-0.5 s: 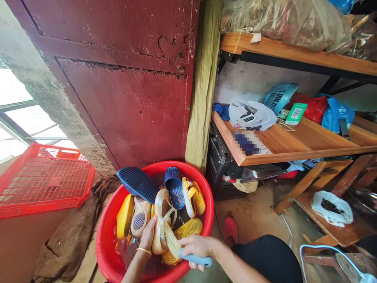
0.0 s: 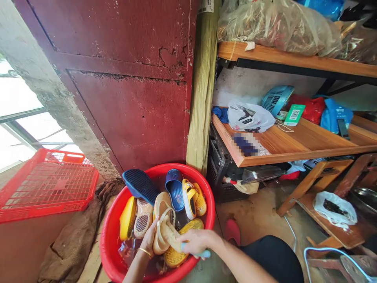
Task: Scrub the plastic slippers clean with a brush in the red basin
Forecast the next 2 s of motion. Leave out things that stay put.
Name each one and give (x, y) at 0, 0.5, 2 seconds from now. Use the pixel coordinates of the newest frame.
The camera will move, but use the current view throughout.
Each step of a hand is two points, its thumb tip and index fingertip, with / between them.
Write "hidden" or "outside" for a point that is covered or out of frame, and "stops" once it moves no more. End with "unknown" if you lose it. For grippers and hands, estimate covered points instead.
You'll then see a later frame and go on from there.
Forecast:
scrub brush with light blue handle: (183, 244) (202, 218) (172, 213)
beige strapped plastic sandal: (162, 221) hidden (165, 190)
yellow slipper with textured sole: (184, 238) (184, 238) (171, 233)
right hand: (180, 251)/(175, 253) (207, 230)/(200, 216) (181, 245)/(178, 217)

